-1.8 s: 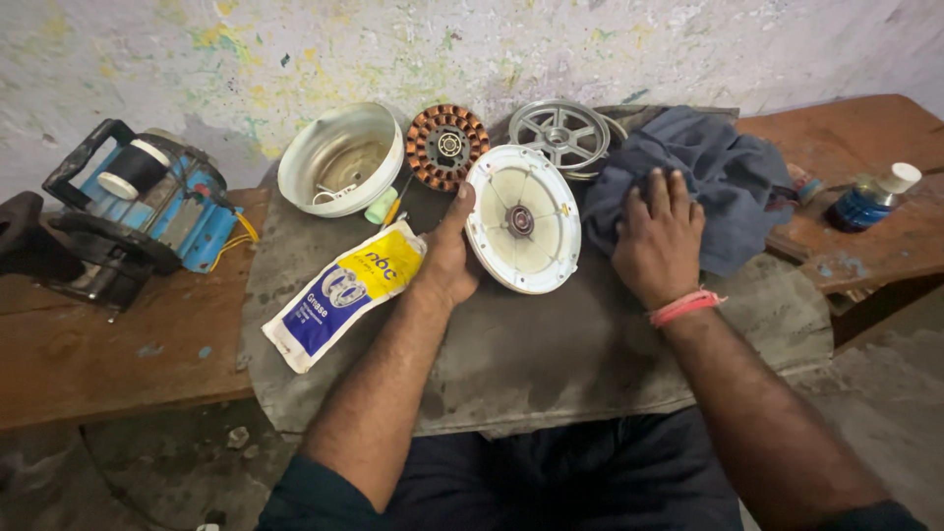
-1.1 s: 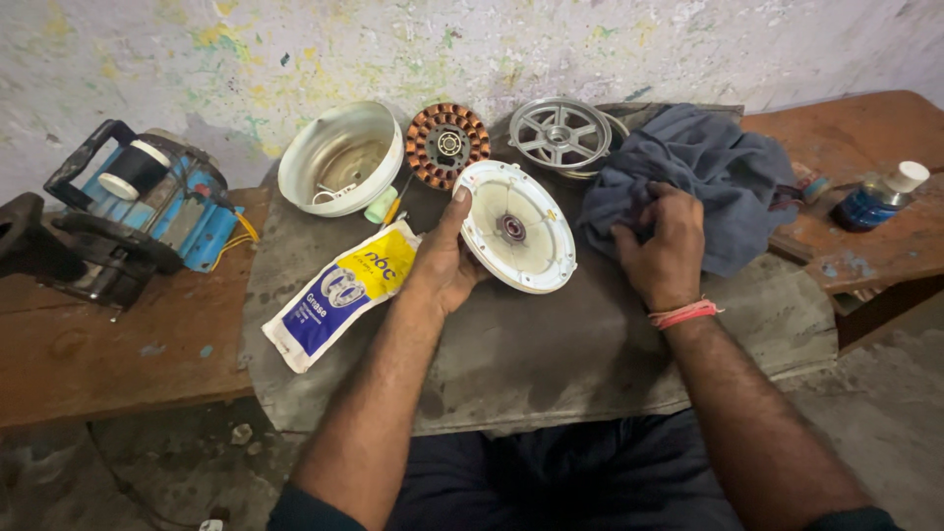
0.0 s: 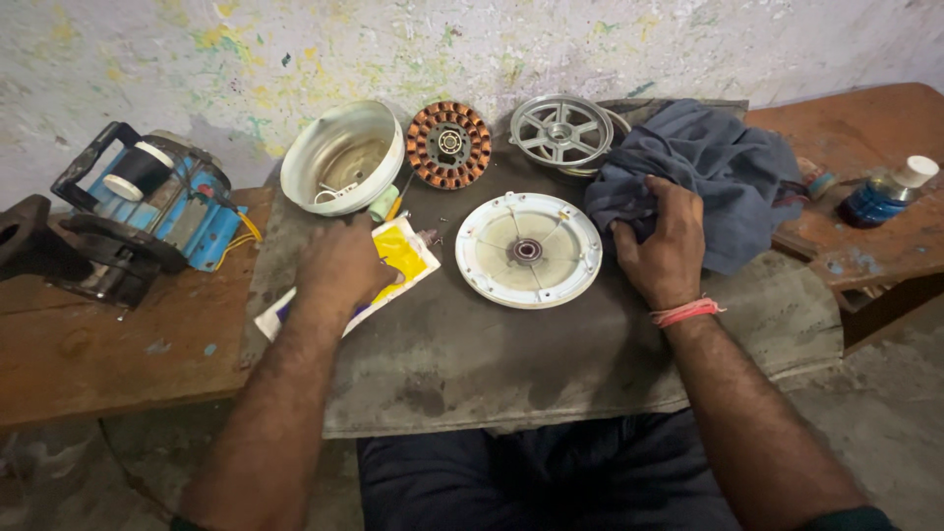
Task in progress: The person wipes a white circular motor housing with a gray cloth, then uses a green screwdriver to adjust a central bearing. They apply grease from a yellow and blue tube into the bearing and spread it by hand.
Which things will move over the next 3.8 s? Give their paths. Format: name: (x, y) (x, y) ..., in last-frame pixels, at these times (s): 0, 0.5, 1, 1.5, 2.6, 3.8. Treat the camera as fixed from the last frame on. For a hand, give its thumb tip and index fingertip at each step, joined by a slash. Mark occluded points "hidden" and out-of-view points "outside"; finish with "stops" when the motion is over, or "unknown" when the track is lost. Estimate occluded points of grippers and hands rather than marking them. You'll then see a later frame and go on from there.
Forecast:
yellow and blue grease pouch: (358, 291) (422, 233) (495, 243) (498, 281) (495, 304) (487, 322)
left hand: (397, 278)/(366, 229) (431, 215)/(419, 193) (494, 224)/(501, 199) (500, 233)/(508, 211) (498, 246)/(507, 230) (495, 253)/(506, 243)
right hand: (619, 225)/(648, 180) (586, 219)/(611, 177) (503, 223)/(499, 185) (513, 225)/(507, 198) (510, 244)/(520, 171) (503, 259)/(506, 201)

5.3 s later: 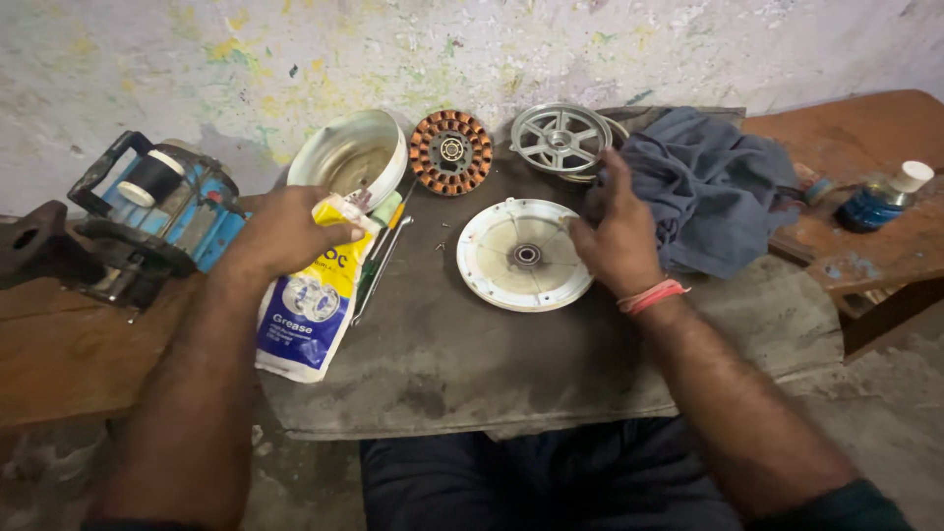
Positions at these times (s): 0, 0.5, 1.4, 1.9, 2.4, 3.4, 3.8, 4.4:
white circular motor housing cover: (527, 255) (527, 255) (523, 232) (514, 236) (507, 220) stops
yellow and blue grease pouch: (317, 288) (332, 302) stops
left hand: (354, 235)/(337, 207) (435, 243)/(418, 217) (450, 202)/(506, 202) (452, 210)/(501, 198) (450, 211)/(492, 196) (459, 215)/(496, 201) stops
right hand: (572, 218)/(608, 149) (573, 228)/(576, 154) (560, 186)/(594, 122) (540, 190)/(571, 122) (508, 263)/(514, 204) (514, 254)/(520, 206) (496, 274)/(503, 214) (528, 257)/(525, 215)

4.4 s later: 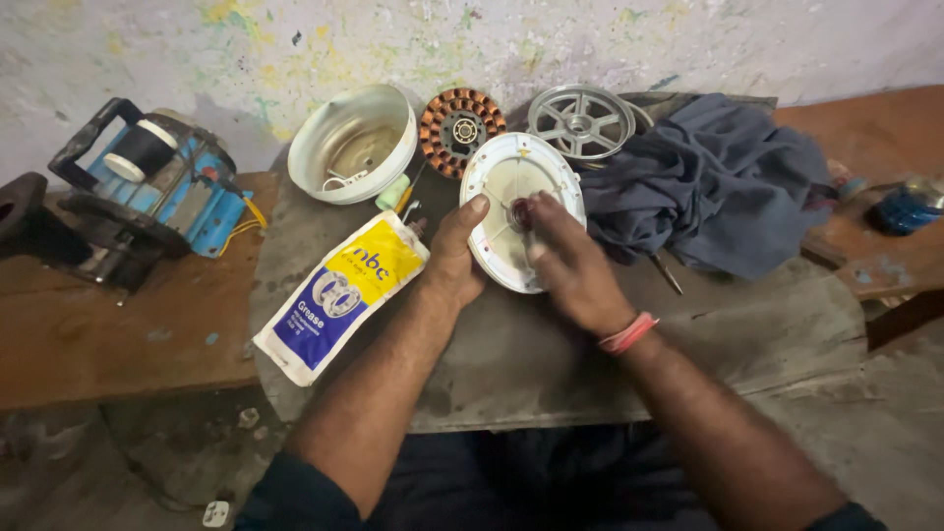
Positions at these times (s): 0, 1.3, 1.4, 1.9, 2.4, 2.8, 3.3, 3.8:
right hand: (543, 249)/(540, 204) (516, 264)/(516, 217) (526, 259)/(517, 224) (523, 254)/(528, 208) (518, 264)/(516, 218) (524, 300)/(567, 206) (498, 186)/(549, 131) (532, 246)/(549, 196)

